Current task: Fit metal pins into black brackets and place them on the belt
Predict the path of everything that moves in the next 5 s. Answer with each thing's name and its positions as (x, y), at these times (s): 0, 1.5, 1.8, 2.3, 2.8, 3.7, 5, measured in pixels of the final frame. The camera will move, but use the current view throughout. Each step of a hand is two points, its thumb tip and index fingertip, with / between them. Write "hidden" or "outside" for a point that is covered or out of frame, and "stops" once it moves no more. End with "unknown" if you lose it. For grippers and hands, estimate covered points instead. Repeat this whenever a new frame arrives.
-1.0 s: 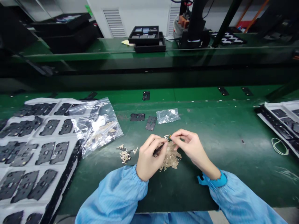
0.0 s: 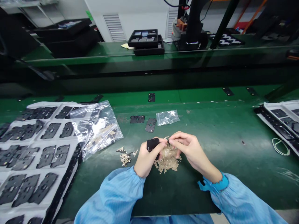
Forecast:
black bracket: (153, 144) (155, 134) (155, 134) (155, 135) (156, 136) (155, 135) (159, 139)
left hand: (165, 142)/(167, 142) (159, 137)/(157, 131) (158, 138)/(156, 131) (158, 137)/(156, 130) (158, 137)/(156, 130) (157, 136)/(156, 130) (163, 139)/(161, 133)
right hand: (171, 141)/(170, 141) (172, 142)/(164, 143) (173, 141)/(164, 142) (173, 142)/(165, 142) (173, 141)/(167, 142) (172, 140)/(165, 141) (168, 145)/(168, 146)

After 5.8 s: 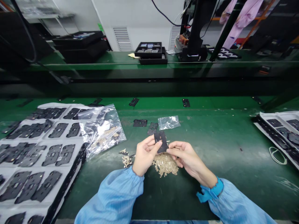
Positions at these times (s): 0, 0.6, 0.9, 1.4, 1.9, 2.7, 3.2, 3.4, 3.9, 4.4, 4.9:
black bracket: (161, 141) (163, 143) (165, 147) (161, 144) (162, 151) (162, 151) (167, 147) (167, 148) (165, 151) (183, 102) (205, 101)
black bracket: (140, 123) (140, 123) (140, 123) (140, 123) (140, 123) (140, 123) (140, 123) (140, 123) (140, 123) (139, 123) (159, 137)
left hand: (163, 142)/(162, 135) (164, 143)/(165, 136) (165, 146)/(166, 140) (163, 144)/(162, 141) (165, 148)/(166, 148) (163, 147)/(165, 145) (164, 150)/(167, 149) (165, 150)/(167, 150) (169, 153)/(172, 144) (138, 125)/(139, 120) (147, 136)/(155, 136)
right hand: (168, 149)/(168, 149) (171, 150)/(170, 152) (171, 153)/(167, 151) (169, 147)/(169, 146) (170, 146)/(167, 149) (168, 150)/(166, 148) (176, 150)/(166, 148) (178, 151)/(167, 149) (172, 148)/(165, 148) (186, 100)/(184, 100) (170, 130)/(164, 131)

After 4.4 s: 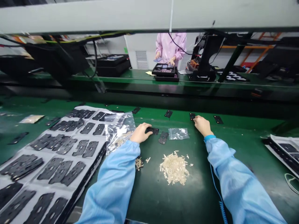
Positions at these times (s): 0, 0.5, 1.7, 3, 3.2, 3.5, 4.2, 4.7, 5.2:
black bracket: (192, 116) (217, 118) stops
black bracket: (152, 131) (171, 144) (132, 153) (170, 153) (168, 154) (167, 156) (166, 155) (167, 155) (168, 158)
left hand: (151, 132)/(152, 128) (160, 142)/(167, 143) (138, 154)/(136, 153) (181, 155)/(178, 158) (177, 156)/(176, 160) (174, 158)/(175, 162) (173, 156)/(173, 159) (175, 158)/(175, 159) (176, 158)/(176, 159)
right hand: (196, 115)/(193, 115) (181, 139)/(175, 139) (182, 152)/(178, 154) (182, 154)/(181, 152) (180, 155)/(179, 156) (180, 157)/(176, 160) (182, 154)/(181, 157) (180, 156)/(178, 158) (177, 157)/(177, 160)

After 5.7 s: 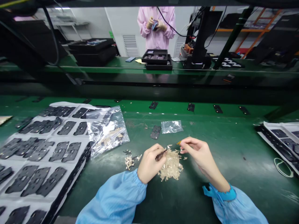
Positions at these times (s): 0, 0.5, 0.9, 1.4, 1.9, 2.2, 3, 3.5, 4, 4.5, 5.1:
black bracket: (161, 155) (161, 159) (161, 158) (158, 150) (155, 143) (158, 144) (158, 145) (158, 145) (158, 146) (161, 148) (163, 150)
small metal pin: (179, 143) (171, 150) (169, 148) (171, 150) hidden hidden hidden hidden hidden hidden hidden
left hand: (164, 153)/(167, 156) (168, 155)/(171, 153) (167, 154)/(171, 149) (168, 151)/(170, 151) (157, 142)/(157, 140) (160, 144)/(160, 141) (160, 144)/(161, 142) (160, 145)/(160, 142) (160, 144)/(161, 142) (163, 147)/(165, 143) (163, 146)/(166, 143)
right hand: (181, 143)/(181, 145) (173, 151)/(174, 153) (171, 152)/(169, 150) (172, 151)/(172, 151) (173, 154)/(166, 155) (173, 152)/(167, 158) (172, 151)/(165, 151) (173, 150)/(165, 150) (173, 150)/(165, 151) (169, 155)/(169, 157) (169, 158)/(167, 157)

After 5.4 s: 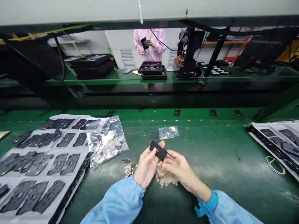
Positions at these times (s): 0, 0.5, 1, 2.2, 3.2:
black bracket: (158, 151) (162, 160) (164, 158) hidden hidden
black bracket: (177, 112) (177, 112) (177, 112) (177, 112) (122, 151)
black bracket: (142, 110) (142, 110) (142, 110) (142, 110) (155, 107)
left hand: (156, 148)/(160, 143) (161, 154)/(163, 154) (162, 158)/(165, 157) (159, 156)/(164, 149) (139, 141)/(147, 142)
right hand: (165, 161)/(162, 157) (168, 158)/(165, 160) (175, 158)/(165, 158) (183, 112)/(185, 110) (154, 108)/(154, 106)

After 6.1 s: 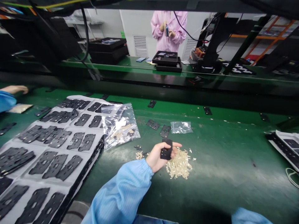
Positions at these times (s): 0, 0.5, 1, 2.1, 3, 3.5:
black bracket: (166, 149) (142, 139) (146, 154) (161, 153) (162, 153) (162, 155)
left hand: (169, 145)/(179, 145) (152, 139)/(153, 141) (150, 154)/(149, 155) (184, 153)/(183, 150) (181, 150)/(180, 153) (178, 152)/(179, 156)

